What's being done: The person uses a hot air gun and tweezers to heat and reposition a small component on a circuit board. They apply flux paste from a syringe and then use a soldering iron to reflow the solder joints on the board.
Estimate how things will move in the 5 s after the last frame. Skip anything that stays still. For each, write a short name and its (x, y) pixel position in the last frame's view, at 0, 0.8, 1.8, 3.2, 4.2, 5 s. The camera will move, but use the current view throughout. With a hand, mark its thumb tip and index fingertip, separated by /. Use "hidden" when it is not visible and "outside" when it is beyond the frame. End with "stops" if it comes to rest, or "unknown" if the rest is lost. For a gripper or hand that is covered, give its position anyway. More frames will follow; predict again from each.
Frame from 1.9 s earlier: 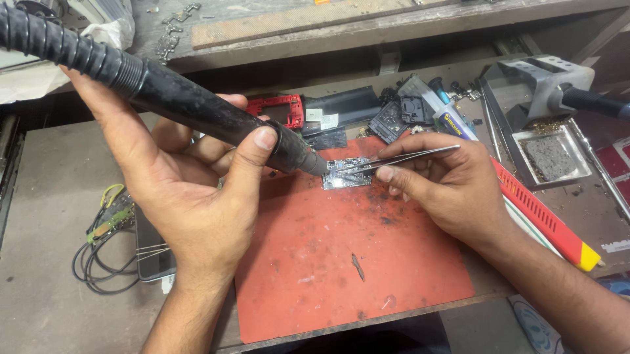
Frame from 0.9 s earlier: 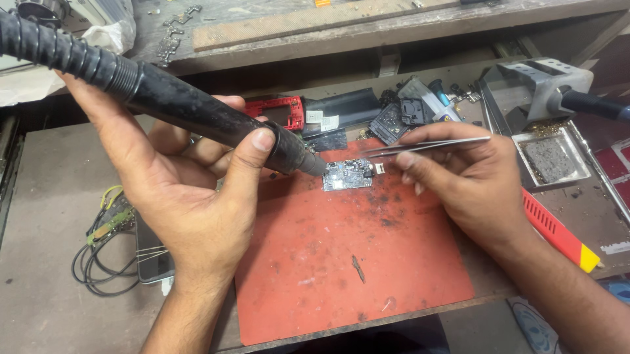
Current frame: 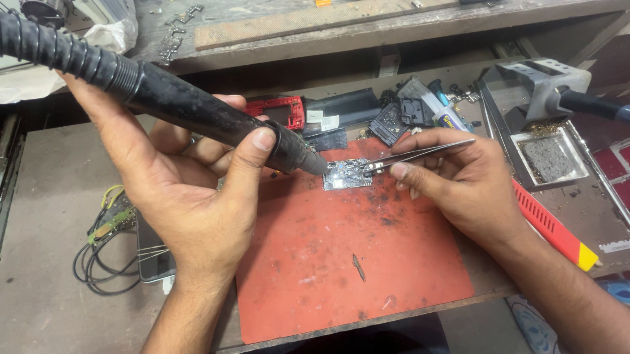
metal tweezers: (413, 155) (412, 154) (434, 146) (424, 150) (423, 153) (401, 146)
left hand: (254, 134)/(78, 83) (256, 130)/(72, 77) (248, 139)/(71, 99) (269, 131)/(87, 76) (261, 127)/(76, 78) (253, 122)/(59, 81)
right hand: (398, 171)/(396, 150) (396, 170)/(394, 151) (415, 158)/(414, 136) (408, 165)/(404, 151) (404, 169)/(402, 153) (389, 162)/(388, 143)

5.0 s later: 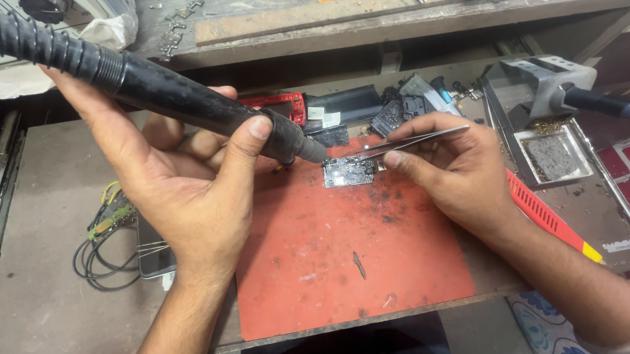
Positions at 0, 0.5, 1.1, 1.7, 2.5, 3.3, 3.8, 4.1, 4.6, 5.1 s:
black hot air gun: (189, 100) (194, 104) (200, 104) (200, 106) (207, 104) (205, 102) (211, 105) (205, 107) (172, 108) (201, 107)
left hand: (254, 116)/(57, 73) (258, 122)/(65, 75) (264, 124)/(67, 65) (257, 131)/(79, 81) (261, 121)/(68, 64) (260, 119)/(72, 67) (276, 124)/(88, 83) (265, 130)/(89, 101) (237, 121)/(65, 97) (262, 129)/(82, 90)

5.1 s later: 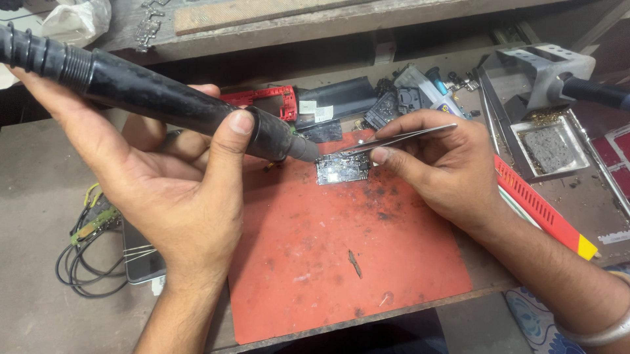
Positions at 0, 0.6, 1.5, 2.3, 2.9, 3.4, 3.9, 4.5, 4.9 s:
black hot air gun: (167, 99) (168, 101) (170, 102) (166, 101) (166, 103) (185, 104) (177, 107) (191, 110) (194, 109)
metal tweezers: (392, 141) (389, 141) (391, 141) (420, 131) (436, 123) (417, 128) (414, 133) (422, 136) (422, 136)
left hand: (235, 122)/(29, 82) (238, 114)/(28, 79) (237, 122)/(26, 79) (234, 119)/(32, 85) (238, 121)/(30, 83) (252, 118)/(50, 74) (241, 118)/(43, 71) (253, 130)/(65, 80) (259, 129)/(73, 78)
right hand: (379, 156)/(380, 137) (378, 156)/(379, 138) (378, 155)/(379, 139) (402, 141)/(402, 125) (411, 135)/(414, 117) (398, 142)/(399, 123) (398, 147)/(398, 126) (401, 151)/(404, 132) (400, 151)/(404, 133)

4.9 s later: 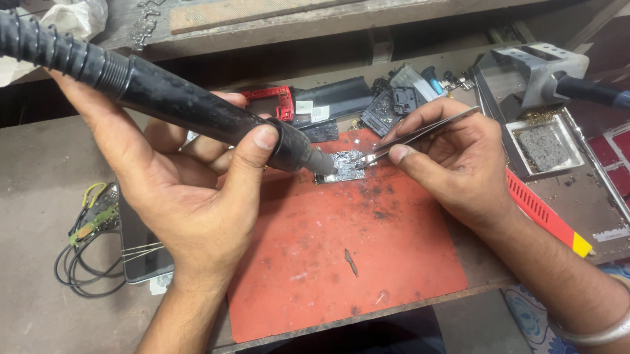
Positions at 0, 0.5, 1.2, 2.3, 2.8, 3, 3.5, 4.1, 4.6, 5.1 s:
black hot air gun: (194, 108) (186, 105) (190, 100) (175, 100) (172, 103) (177, 102) (182, 105) (184, 103) (183, 104) (166, 101)
metal tweezers: (420, 135) (456, 101) (410, 146) (422, 158) stops
flux paste syringe with blue label: (428, 92) (428, 92) (428, 92) (475, 53) (458, 86) (448, 91) (419, 105) (418, 114) (415, 119) (416, 118)
left hand: (259, 128)/(71, 77) (255, 131)/(59, 73) (260, 130)/(66, 80) (246, 127)/(49, 89) (245, 125)/(45, 88) (246, 126)/(51, 89) (248, 123)/(57, 81) (248, 122)/(60, 79) (245, 120)/(55, 77) (238, 120)/(38, 86)
right hand: (398, 150)/(402, 132) (426, 104)/(428, 88) (420, 158)/(420, 143) (480, 64)/(501, 39) (461, 116)/(461, 73) (441, 109)/(509, 15) (416, 129)/(495, 40) (412, 127)/(493, 68) (411, 134)/(492, 74) (411, 131)/(495, 81)

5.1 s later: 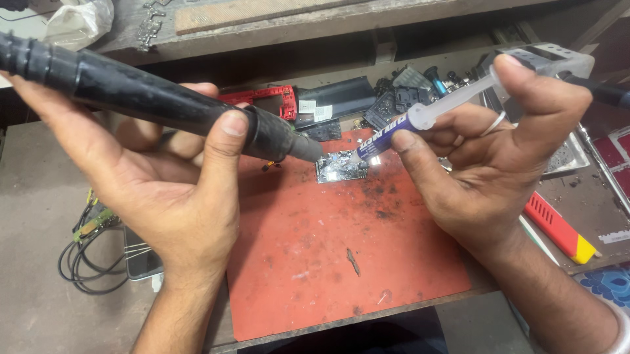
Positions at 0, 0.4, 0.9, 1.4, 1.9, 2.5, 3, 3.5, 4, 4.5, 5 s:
black hot air gun: (161, 98) (157, 99) (161, 101) (162, 100) (159, 100) (167, 101) (165, 102) (167, 100) (179, 103) (190, 107) (190, 107)
metal tweezers: (443, 164) (443, 164) (443, 164) (443, 164) (443, 164) (443, 164) (424, 144) (424, 114) (431, 126) (431, 131) (430, 140)
flux paste syringe with blue label: (416, 118) (406, 126) (406, 126) (417, 121) (445, 81) (412, 111) stops
left hand: (234, 119)/(33, 83) (234, 125)/(30, 96) (233, 132)/(33, 93) (234, 132)/(38, 97) (233, 130)/(36, 95) (238, 127)/(37, 88) (237, 129)/(41, 99) (238, 120)/(34, 80) (248, 122)/(50, 72) (255, 112)/(50, 58) (250, 130)/(63, 78)
right hand: (412, 131)/(499, 80) (400, 137)/(486, 83) (399, 138)/(487, 79) (411, 127)/(515, 52) (475, 103)/(455, 63) (439, 125)/(454, 114) (423, 145)/(441, 139) (411, 129)/(406, 109) (424, 136)/(434, 112) (412, 149)/(413, 128) (406, 157)/(409, 141)

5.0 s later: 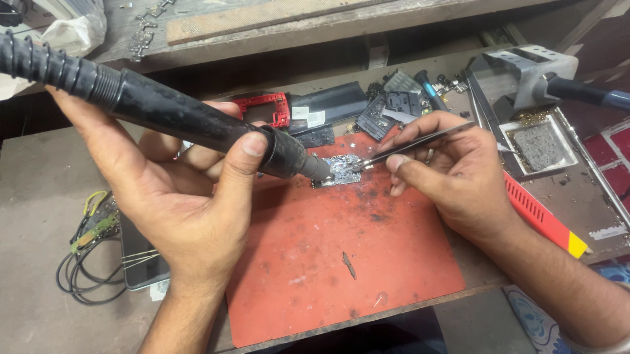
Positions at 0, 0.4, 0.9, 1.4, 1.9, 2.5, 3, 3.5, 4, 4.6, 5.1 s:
metal tweezers: (416, 145) (421, 142) (421, 148) (425, 144) (422, 141) (428, 137) (426, 137) (420, 138) stops
left hand: (247, 139)/(66, 95) (246, 136)/(61, 89) (248, 132)/(56, 82) (249, 133)/(58, 86) (244, 136)/(60, 94) (247, 133)/(56, 84) (247, 129)/(55, 79) (251, 134)/(59, 79) (254, 135)/(66, 88) stops
right hand: (397, 160)/(399, 145) (400, 158)/(400, 145) (399, 162)/(400, 149) (403, 154)/(399, 148) (399, 158)/(395, 140) (404, 149)/(400, 140) (401, 150)/(399, 140) (397, 153)/(396, 138) stops

